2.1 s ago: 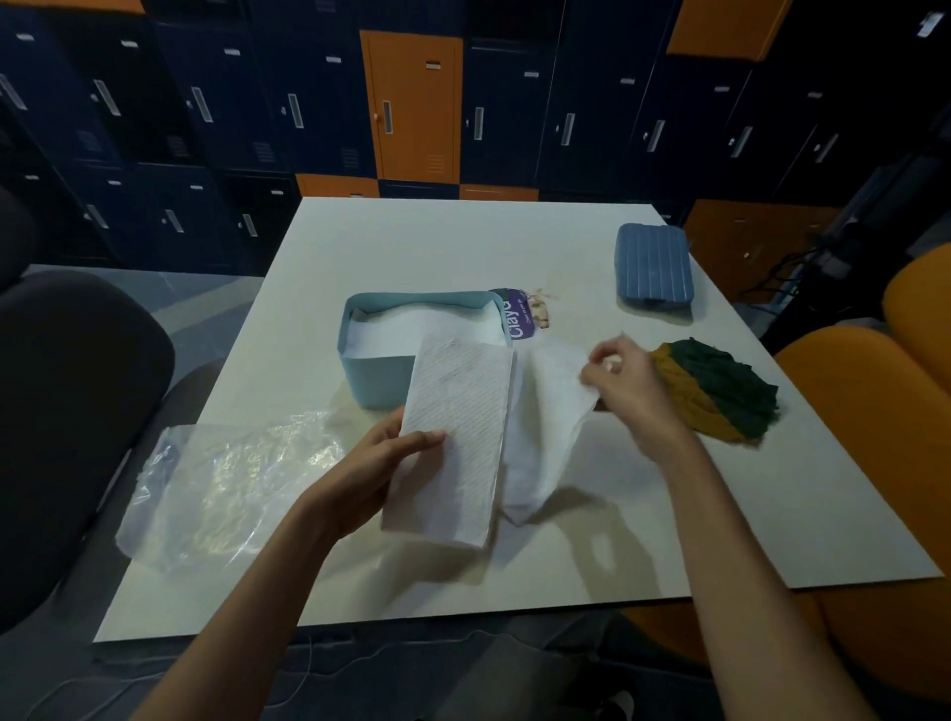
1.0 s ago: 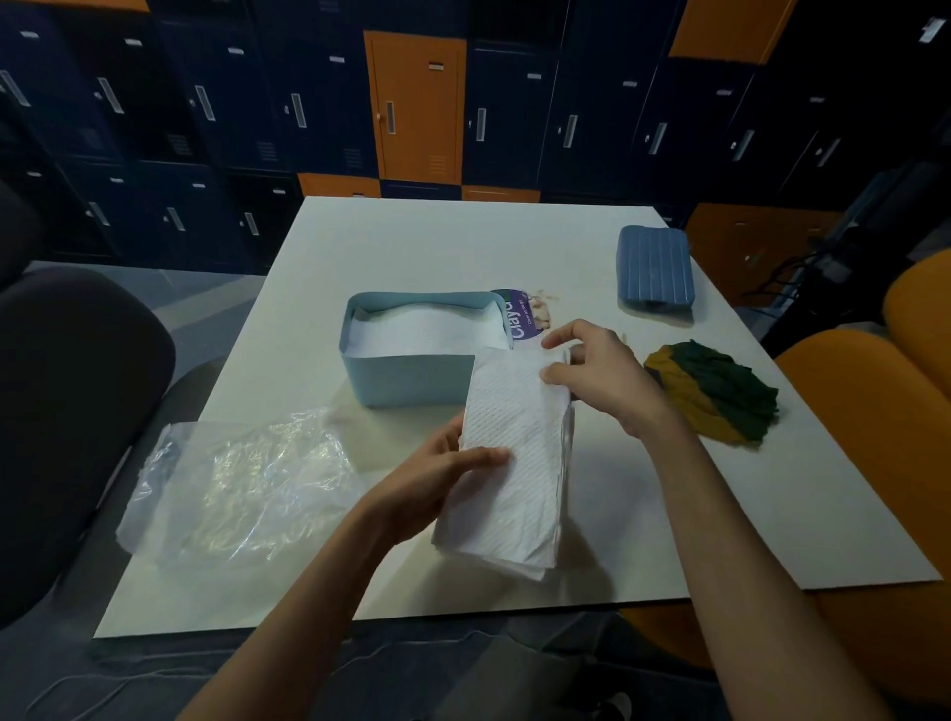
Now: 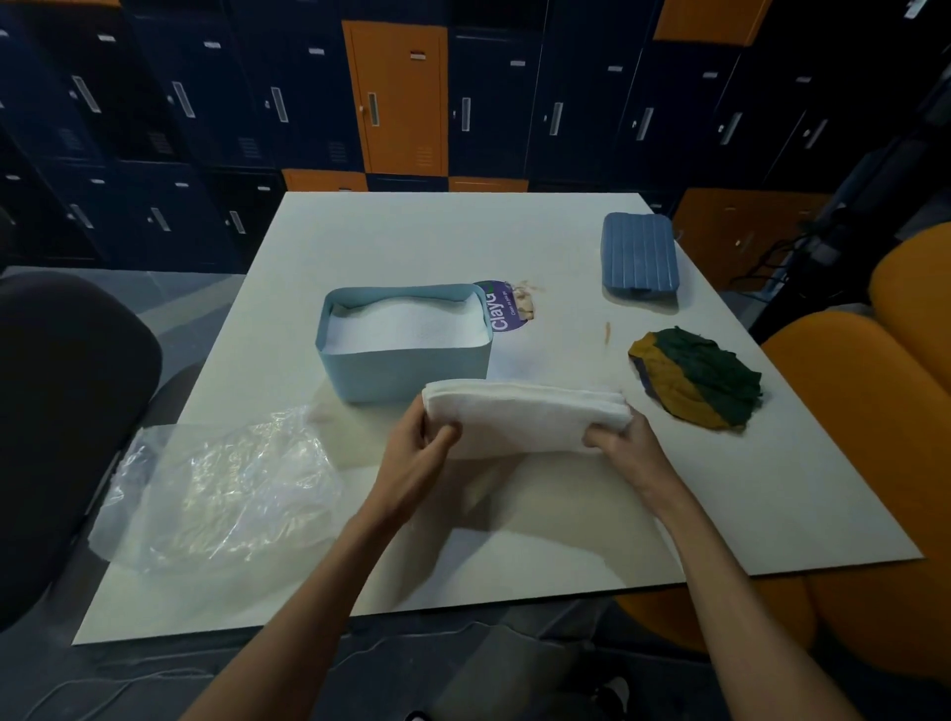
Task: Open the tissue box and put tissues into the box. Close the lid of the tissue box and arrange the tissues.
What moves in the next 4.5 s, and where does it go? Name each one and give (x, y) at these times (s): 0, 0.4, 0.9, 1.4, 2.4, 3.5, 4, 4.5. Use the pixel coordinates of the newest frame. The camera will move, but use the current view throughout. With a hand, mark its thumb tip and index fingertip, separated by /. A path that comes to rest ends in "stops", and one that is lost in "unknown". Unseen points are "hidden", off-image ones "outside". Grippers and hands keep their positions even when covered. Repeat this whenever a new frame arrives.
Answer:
stack of white tissues: (525, 418) (516, 407) (429, 278) (402, 297) (403, 322) (414, 323) stops
left hand: (455, 429)/(461, 398) (441, 408)/(455, 392) (372, 278)/(369, 288) (340, 299)/(324, 305) (345, 339)/(338, 307) (519, 220)/(524, 202) (617, 265)/(592, 263) (611, 248)/(602, 252)
right hand: (580, 435)/(576, 403) (571, 414)/(564, 389) (505, 251)/(503, 264) (482, 285)/(481, 273) (465, 334)/(465, 306) (615, 272)/(615, 262) (675, 279)/(680, 271) (653, 281)/(655, 271)

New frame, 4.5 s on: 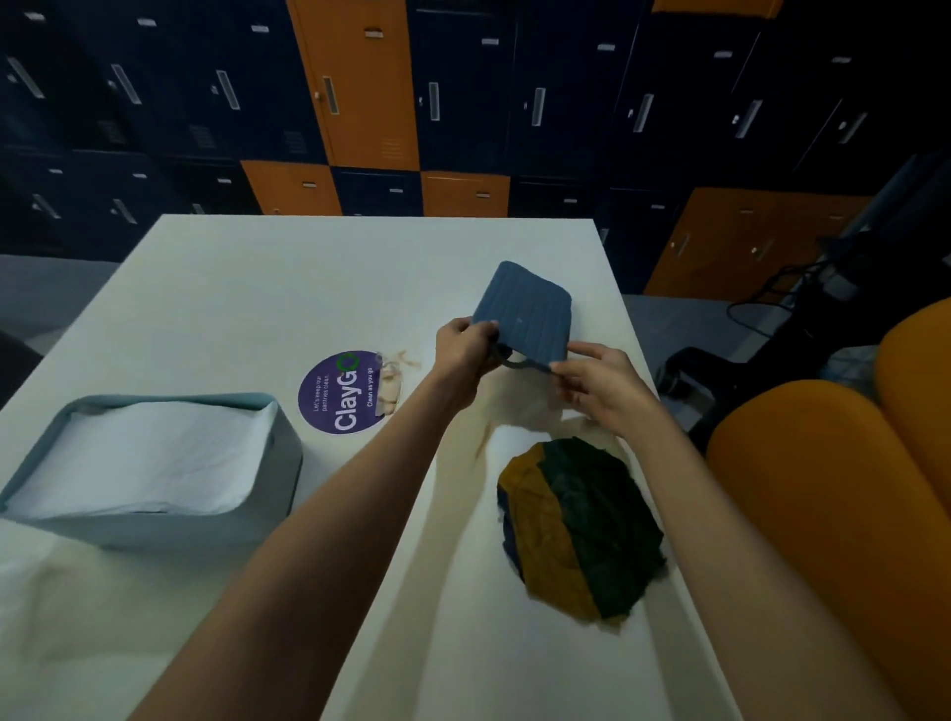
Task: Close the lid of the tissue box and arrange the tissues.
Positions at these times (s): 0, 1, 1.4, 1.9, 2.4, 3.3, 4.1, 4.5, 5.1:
light blue tissue box: (156, 473) (156, 473) (156, 473) (156, 473) (156, 473) (170, 512) (182, 497) (158, 492) (96, 423)
dark blue ribbed lid: (525, 314) (40, 403) (92, 432) (138, 436) (184, 444) (173, 458) (189, 459) (164, 447) (58, 346)
left hand: (495, 327)/(488, 328) outside (41, 408)/(42, 425) (82, 364)/(91, 381) (126, 396)/(138, 387) (200, 526)/(245, 436) (49, 401)/(122, 423) (57, 414)/(133, 433) (4, 369)/(33, 494)
right hand: (551, 372)/(566, 349) (134, 401)/(149, 377) (158, 394)/(182, 410) (216, 412)/(220, 421) (254, 390)/(267, 400) (312, 434)/(308, 430) (283, 414)/(275, 441) (234, 419)/(265, 423) (191, 510)/(235, 340)

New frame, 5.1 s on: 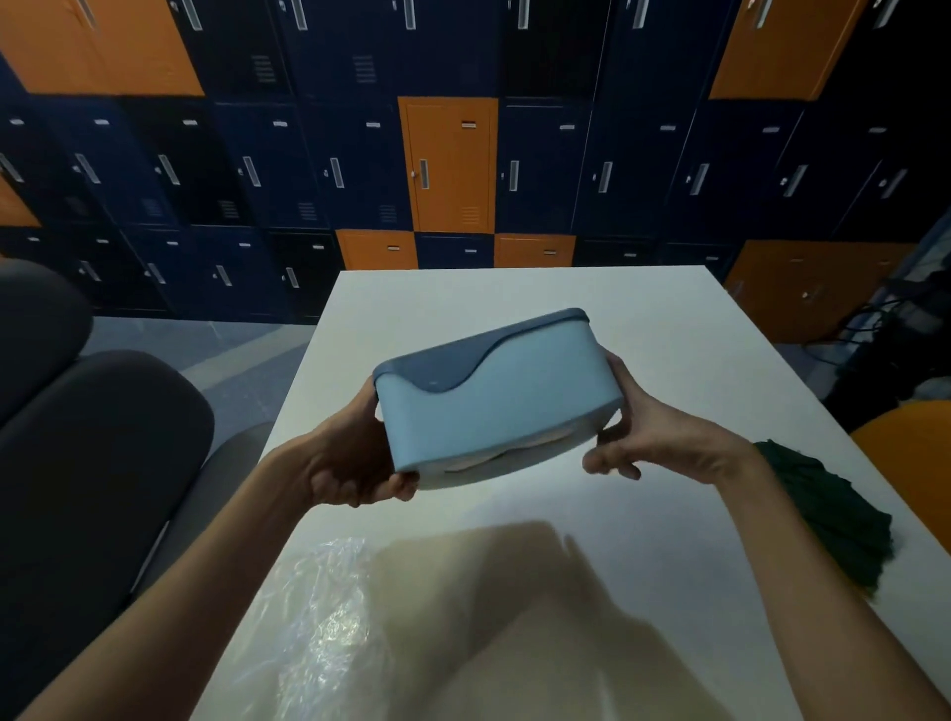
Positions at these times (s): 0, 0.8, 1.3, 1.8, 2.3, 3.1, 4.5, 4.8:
light blue tissue box: (501, 406) (515, 409) (523, 431) (522, 434) (526, 435) (524, 433) (540, 457) (538, 457)
dark blue ribbed lid: (473, 349) (516, 468) (526, 483) (528, 487) (529, 487) (525, 480) (532, 502) (534, 502)
white tissue sheet: hidden (513, 394) (523, 410) (501, 413) (497, 415) (493, 417) (551, 437) (543, 436)
left hand: (407, 371)/(446, 463) (450, 385)/(463, 415) (469, 417)/(462, 435) (465, 416)/(454, 426) (467, 415)/(454, 424) (466, 417)/(464, 423) (528, 423)/(528, 406) (522, 408)/(513, 399)
right hand: (583, 470)/(572, 347) (581, 370)/(575, 430) (581, 397)/(592, 437) (539, 401)/(522, 400) (530, 398)/(546, 411) (510, 411)/(527, 417) (544, 396)/(543, 387) (558, 402)/(551, 400)

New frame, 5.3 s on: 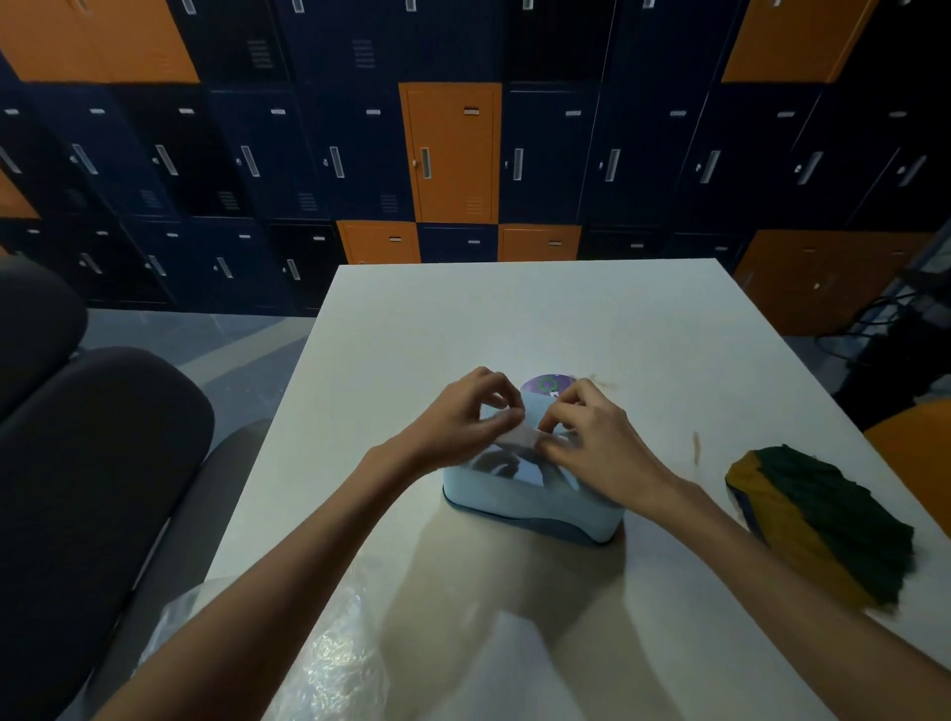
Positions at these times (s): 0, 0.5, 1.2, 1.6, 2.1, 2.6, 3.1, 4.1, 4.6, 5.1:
light blue tissue box: (535, 473) (535, 473) (535, 473) (535, 473) (535, 473) (535, 473) (535, 473) (535, 473) (527, 474) (521, 438)
dark blue ribbed lid: (533, 526) (533, 526) (533, 526) (533, 526) (533, 526) (533, 526) (533, 526) (533, 526) (530, 538) (526, 495)
white tissue sheet: (523, 437) (561, 449) (533, 445) (534, 455) (548, 467) (537, 453) (535, 449) (531, 432) (526, 431) (524, 393)
left hand: (520, 410)/(519, 412) (550, 433)/(544, 437) (518, 443)/(513, 429) (501, 451)/(502, 446) (533, 458)/(523, 454) (540, 458)/(541, 438) (501, 462)/(514, 431) (512, 424)/(488, 407) (483, 509)/(448, 395) (490, 463)/(446, 374)
right hand: (535, 439)/(541, 435) (592, 450)/(580, 436) (565, 441)/(566, 444) (567, 479)/(575, 474) (565, 486)/(571, 481) (552, 467)/(535, 444) (582, 470)/(577, 440) (546, 425)/(560, 408) (576, 516)/(587, 397) (578, 467)/(581, 366)

